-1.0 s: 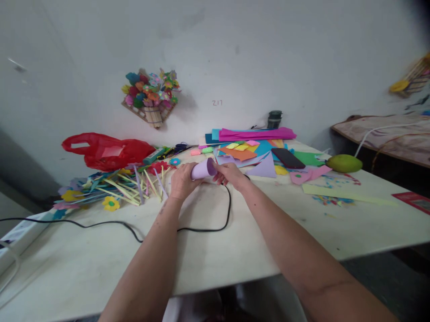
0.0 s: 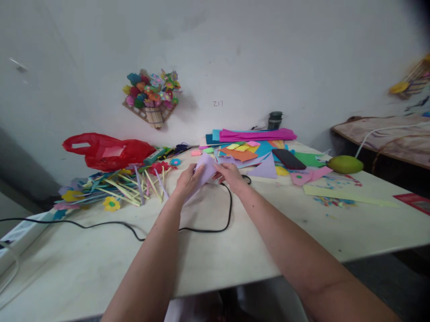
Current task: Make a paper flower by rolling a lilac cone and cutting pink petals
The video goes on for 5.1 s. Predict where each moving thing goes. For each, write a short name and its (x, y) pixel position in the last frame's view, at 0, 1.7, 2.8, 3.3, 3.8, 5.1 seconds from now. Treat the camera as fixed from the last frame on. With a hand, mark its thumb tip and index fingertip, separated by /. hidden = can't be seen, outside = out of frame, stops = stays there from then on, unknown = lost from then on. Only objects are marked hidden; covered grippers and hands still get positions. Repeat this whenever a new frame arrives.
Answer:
lilac paper cone: (202, 173) (190, 184) hidden (191, 184) stops
black-handled scissors: (245, 179) (245, 179) (236, 171) (221, 167) (213, 175) (213, 176)
left hand: (203, 165)/(201, 168) (192, 165)/(186, 174) unknown
right hand: (212, 164)/(214, 170) (219, 165)/(217, 171) (240, 177)/(238, 172) (219, 170)/(219, 172) (216, 180)/(218, 183) (211, 184)/(210, 181)

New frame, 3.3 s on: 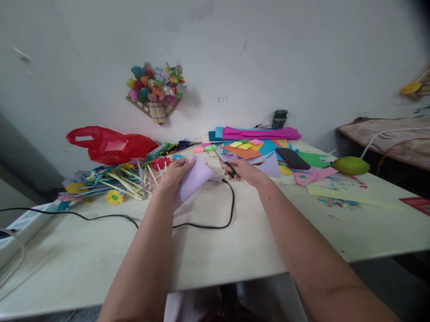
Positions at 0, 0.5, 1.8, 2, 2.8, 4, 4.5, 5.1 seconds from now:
lilac paper cone: (193, 180) (194, 179) (194, 182) (194, 182) (195, 183) (198, 183) stops
black-handled scissors: (224, 164) (216, 172) (216, 173) (216, 173) (217, 174) (217, 173) (217, 171) (229, 161)
left hand: (198, 161)/(190, 167) (198, 161)/(191, 166) (199, 163)/(192, 168) (198, 163)/(191, 168) (200, 164)/(193, 169) (203, 165)/(197, 170) (206, 166)/(200, 172) (204, 163)/(198, 170)
right hand: (222, 167)/(222, 169) (219, 177)/(221, 179) (214, 181)/(212, 178) (214, 180)/(213, 178) (212, 179)/(211, 175) (210, 178)/(211, 172) (211, 178)/(211, 173) (223, 167)/(228, 165)

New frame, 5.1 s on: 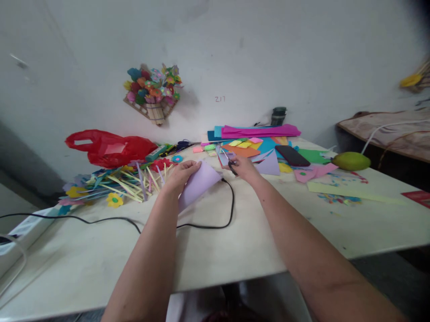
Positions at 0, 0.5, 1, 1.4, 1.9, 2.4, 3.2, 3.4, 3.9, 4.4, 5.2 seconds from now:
lilac paper cone: (200, 182) (198, 180) (200, 182) (203, 194) (216, 174) (209, 165) (208, 167) (208, 168) (207, 169) (203, 168) (208, 169)
black-handled scissors: (228, 161) (238, 166) (252, 170) stops
left hand: (203, 163)/(197, 171) (199, 160)/(196, 165) (203, 162)/(201, 168) (212, 168)/(208, 171) (217, 191)/(211, 162) (207, 177)/(200, 163) (200, 173)/(199, 163) (200, 173)/(198, 164) (198, 173)/(197, 163) (197, 173)/(192, 165) (209, 181)/(204, 163)
right hand: (223, 166)/(227, 164) (244, 171)/(244, 168) (215, 163)/(216, 170) (213, 178)/(215, 181) (222, 164)/(228, 169) (226, 153)/(224, 163) (218, 161)/(220, 176) (215, 170)/(221, 178) (212, 172)/(219, 177) (212, 167)/(218, 176) (218, 161)/(215, 161)

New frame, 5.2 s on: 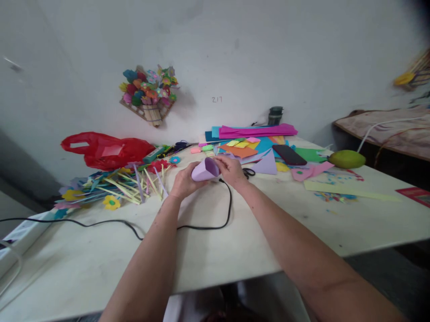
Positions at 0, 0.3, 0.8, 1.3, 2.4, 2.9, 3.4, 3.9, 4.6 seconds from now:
lilac paper cone: (205, 170) (203, 170) (203, 171) (203, 173) (177, 157) (184, 157) (194, 161) (203, 167) (203, 170)
white hot glue gun with black cord: (207, 178) (207, 178) (207, 178) (207, 178) (207, 178) (203, 175) (223, 156) (227, 156) (227, 153)
left hand: (207, 181)/(201, 164) (204, 180)/(198, 163) (202, 178)/(198, 164) (199, 176)/(197, 163) (191, 164)/(176, 160) (187, 163)/(179, 157) (197, 171)/(186, 161) (203, 178)/(196, 166) (208, 180)/(200, 167)
right hand: (215, 161)/(211, 161) (215, 163)/(211, 160) (215, 167)/(209, 162) (214, 167)/(211, 166) (221, 166)/(221, 165) (216, 181)/(206, 173) (220, 164)/(224, 160) (214, 162)/(219, 160) (215, 160)/(219, 161)

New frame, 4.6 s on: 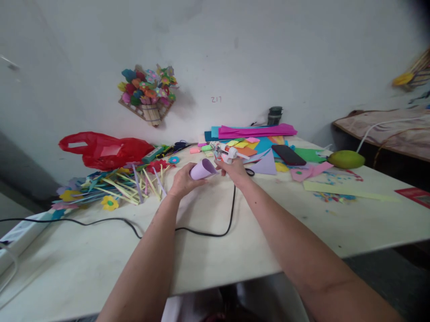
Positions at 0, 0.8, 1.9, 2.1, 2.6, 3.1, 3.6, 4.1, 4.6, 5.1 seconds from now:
lilac paper cone: (202, 170) (199, 170) (199, 170) (199, 170) (199, 170) (198, 169) (197, 168) (171, 156) (198, 167) (201, 171)
white hot glue gun with black cord: (225, 154) (226, 159) (226, 158) (226, 158) (226, 158) (227, 158) (227, 153) (221, 158) (210, 179) (217, 179)
left hand: (207, 180)/(199, 168) (203, 180)/(196, 169) (203, 180)/(195, 169) (203, 179)/(195, 168) (202, 178)/(195, 168) (203, 179)/(194, 169) (201, 176)/(193, 168) (183, 161)/(171, 157) (203, 180)/(198, 167) (205, 184)/(201, 171)
right hand: (215, 160)/(218, 161) (223, 169)/(229, 174) (223, 167)/(228, 170) (223, 166)/(229, 170) (222, 165)/(233, 172) (223, 164)/(232, 170) (225, 160)/(229, 168) (216, 168)/(217, 163) (209, 181)/(205, 176) (212, 163)/(208, 164)

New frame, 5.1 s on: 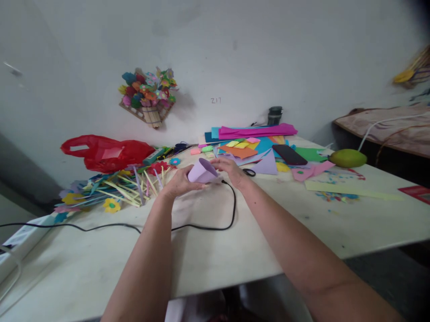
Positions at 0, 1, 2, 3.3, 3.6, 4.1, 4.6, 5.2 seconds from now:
right hand: (213, 164)/(209, 165) (203, 164)/(208, 171) (223, 159)/(220, 160) (207, 175)/(205, 168) (215, 159)/(215, 158) (214, 160)/(214, 162) (211, 167)/(211, 167) (218, 166)/(217, 167)

